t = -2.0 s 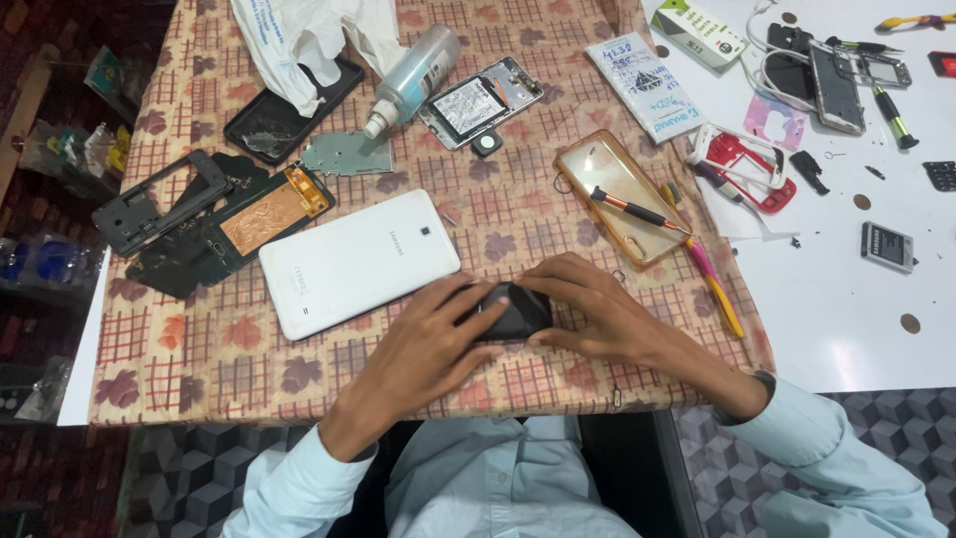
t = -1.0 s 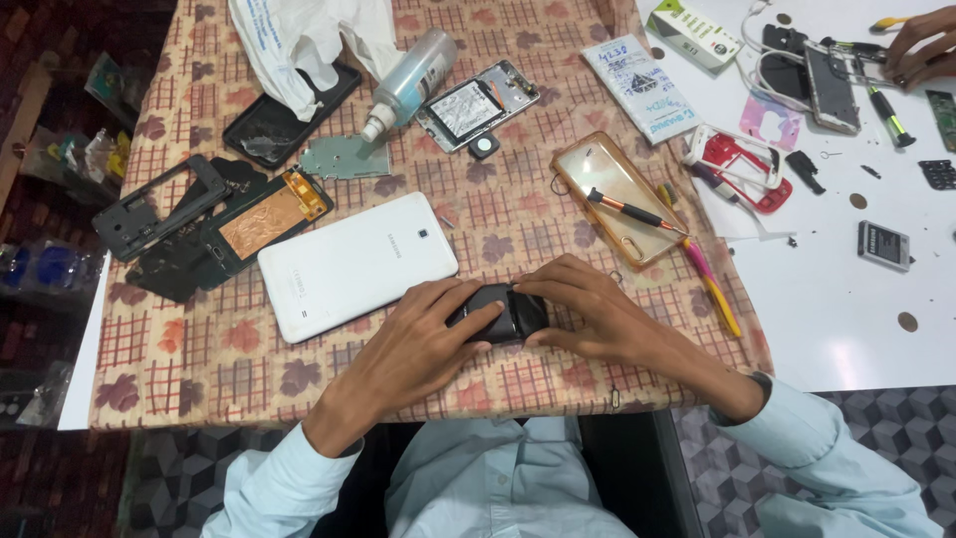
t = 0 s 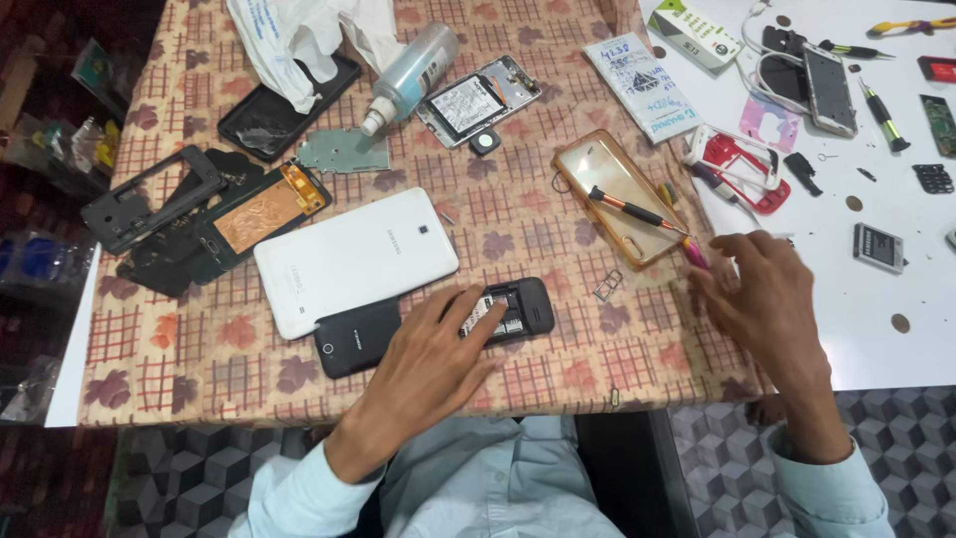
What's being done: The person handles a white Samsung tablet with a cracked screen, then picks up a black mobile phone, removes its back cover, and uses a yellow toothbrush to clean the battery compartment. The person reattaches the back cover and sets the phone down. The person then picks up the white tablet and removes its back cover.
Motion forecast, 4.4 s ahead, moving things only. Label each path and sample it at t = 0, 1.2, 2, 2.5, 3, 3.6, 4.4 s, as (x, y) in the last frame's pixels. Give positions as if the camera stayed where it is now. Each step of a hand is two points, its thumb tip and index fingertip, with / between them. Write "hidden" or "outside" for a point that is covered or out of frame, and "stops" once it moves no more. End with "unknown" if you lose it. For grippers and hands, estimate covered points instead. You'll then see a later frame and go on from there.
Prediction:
yellow and pink toothbrush: (696, 257) (594, 325) (569, 316) (564, 324) (541, 357) (559, 348) (548, 324)
left hand: (494, 363)/(493, 304) (509, 352)/(497, 286) (508, 351)/(495, 292) (511, 351)/(494, 276) (509, 349)/(487, 259) (505, 351)/(489, 265) (470, 368)/(453, 299)
right hand: (695, 273)/(715, 245) (632, 368)/(595, 313) (610, 365)/(573, 302) (615, 369)/(566, 314) (583, 414)/(547, 344) (617, 404)/(573, 338) (595, 328)/(540, 318)

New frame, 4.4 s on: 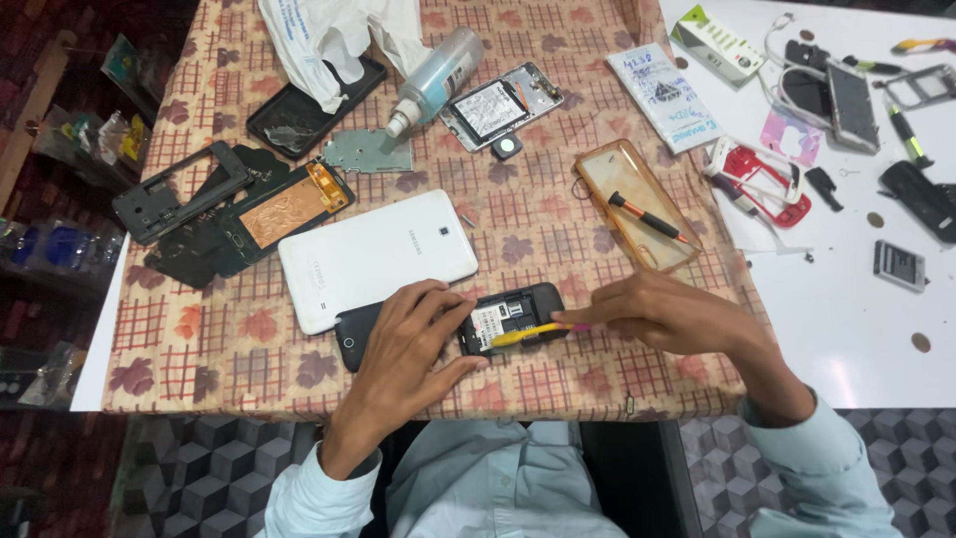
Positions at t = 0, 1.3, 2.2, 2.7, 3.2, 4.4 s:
yellow and pink toothbrush: (565, 324) (563, 326) (526, 312) (548, 292) (585, 276) (589, 356)
left hand: (482, 365)/(468, 295) (483, 365)/(468, 301) (482, 368)/(461, 267) (483, 367)/(462, 271) (484, 366)/(467, 286) (483, 367)/(470, 304)
right hand: (608, 331)/(553, 318) (608, 325)/(553, 321) (580, 307)/(525, 303) (603, 294)/(548, 287) (632, 284)/(581, 273) (643, 388)/(585, 355)

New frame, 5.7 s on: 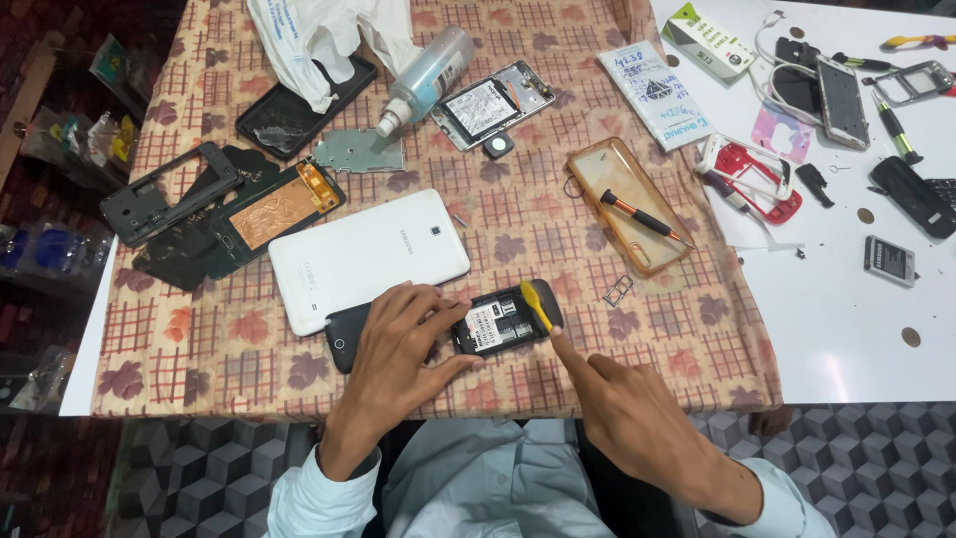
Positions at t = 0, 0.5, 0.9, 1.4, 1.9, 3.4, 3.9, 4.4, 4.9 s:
yellow and pink toothbrush: (556, 333) (560, 353) (528, 314) (554, 302) (562, 297) (577, 296) (526, 302) (528, 308) (622, 303)
left hand: (478, 368)/(462, 306) (479, 364)/(465, 295) (481, 365)/(463, 279) (477, 363)/(459, 298) (477, 365)/(458, 319) stops
right hand: (598, 402)/(564, 326) (606, 417)/(573, 348) (580, 368)/(532, 301) (622, 342)/(557, 293) (627, 323)/(560, 286) (632, 316)/(578, 286) (593, 315)/(529, 294) (588, 322)/(535, 298) (672, 334)/(622, 292)

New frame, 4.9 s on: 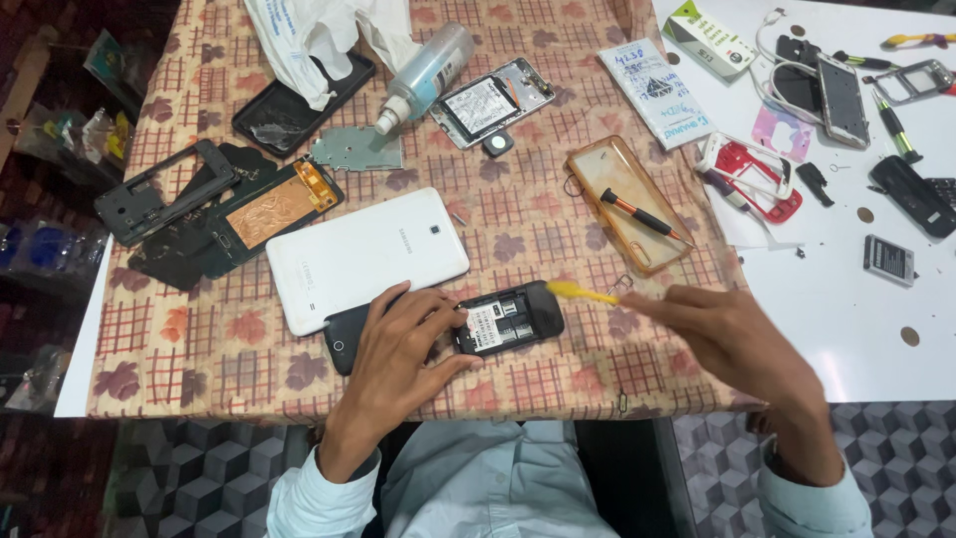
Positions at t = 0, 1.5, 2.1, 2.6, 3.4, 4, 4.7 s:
yellow and pink toothbrush: (621, 302) (557, 348) (556, 339) (543, 298) (556, 295) (541, 298) (553, 295)
right hand: (671, 333)/(621, 291) (615, 353)/(554, 338) (616, 338)/(554, 331) (602, 306)/(544, 282) (616, 310)/(548, 283) (602, 304)/(539, 285) (613, 311)/(550, 282)

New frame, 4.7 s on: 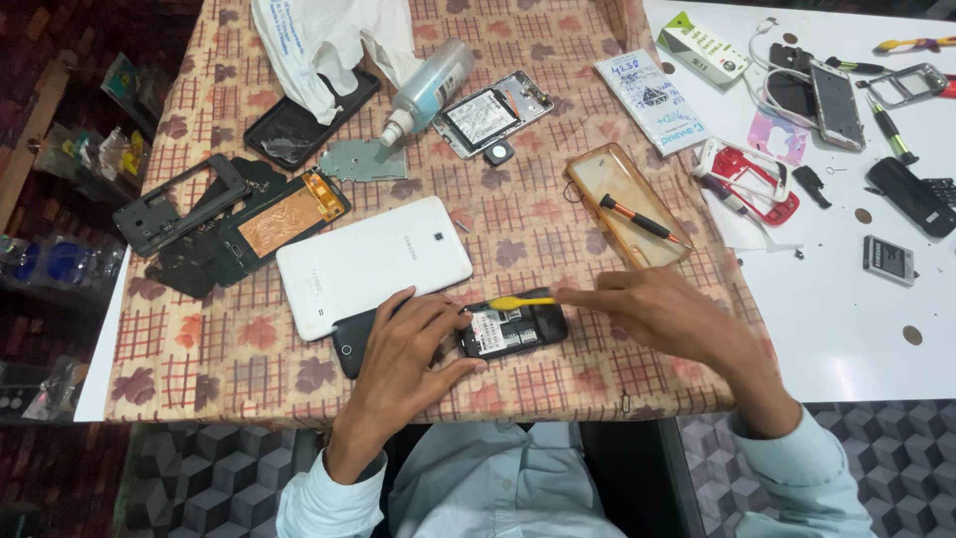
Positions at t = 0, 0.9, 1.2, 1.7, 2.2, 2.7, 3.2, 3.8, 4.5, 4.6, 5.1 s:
yellow and pink toothbrush: (559, 300) (603, 311) (606, 326) (572, 309) (580, 303) (534, 324) (552, 352) (580, 330) (770, 246) (762, 248) (747, 260)
left hand: (482, 370)/(462, 322) (483, 368)/(468, 320) (483, 368)/(467, 321) (483, 369)/(466, 321) (484, 366)/(458, 300) (483, 364)/(459, 297) (485, 365)/(465, 306) (481, 367)/(462, 316) (480, 371)/(472, 304) (482, 375)/(473, 300) (485, 376)/(465, 305)
right hand: (618, 316)/(555, 288) (667, 320)/(598, 296) (670, 330)/(597, 310) (622, 323)/(567, 295) (622, 314)/(572, 288) (592, 367)/(534, 308) (625, 380)/(553, 340) (617, 342)/(572, 314) (786, 263)/(782, 243) (775, 264)/(770, 242) (752, 267)/(764, 246)

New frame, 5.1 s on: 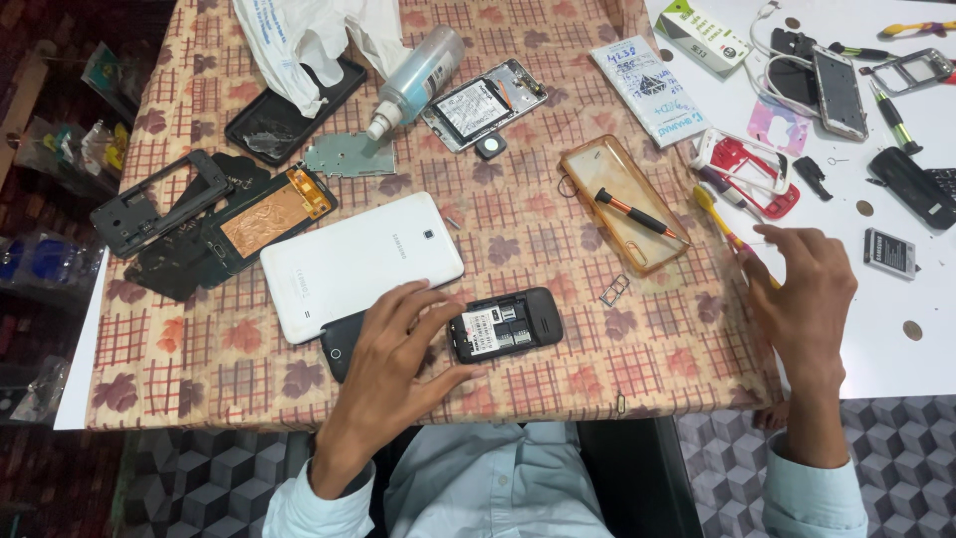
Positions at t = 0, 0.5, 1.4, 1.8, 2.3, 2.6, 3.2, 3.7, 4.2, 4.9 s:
black mobile phone: (505, 324) (504, 326) (508, 327) (517, 326) (523, 323) stops
black phone back cover: (344, 344) (372, 338) (446, 334) (484, 329) (487, 331) (489, 328) (496, 330) stops
left hand: (476, 374)/(455, 304) (387, 374)/(381, 306) (452, 372)/(471, 299) (494, 366)/(506, 293) (468, 374)/(467, 305) (479, 373)/(474, 311) (478, 370)/(475, 318) (472, 376)/(465, 312) (481, 373)/(472, 322) (483, 375)/(481, 323)
right hand: (747, 257)/(760, 235) (569, 347)/(562, 305) (545, 360)/(529, 293) (549, 360)/(528, 296) (546, 360)/(527, 294) (548, 356)/(527, 291) (553, 351)/(533, 291) (553, 351)/(533, 294) (552, 354)/(529, 302) (554, 352)/(535, 302)

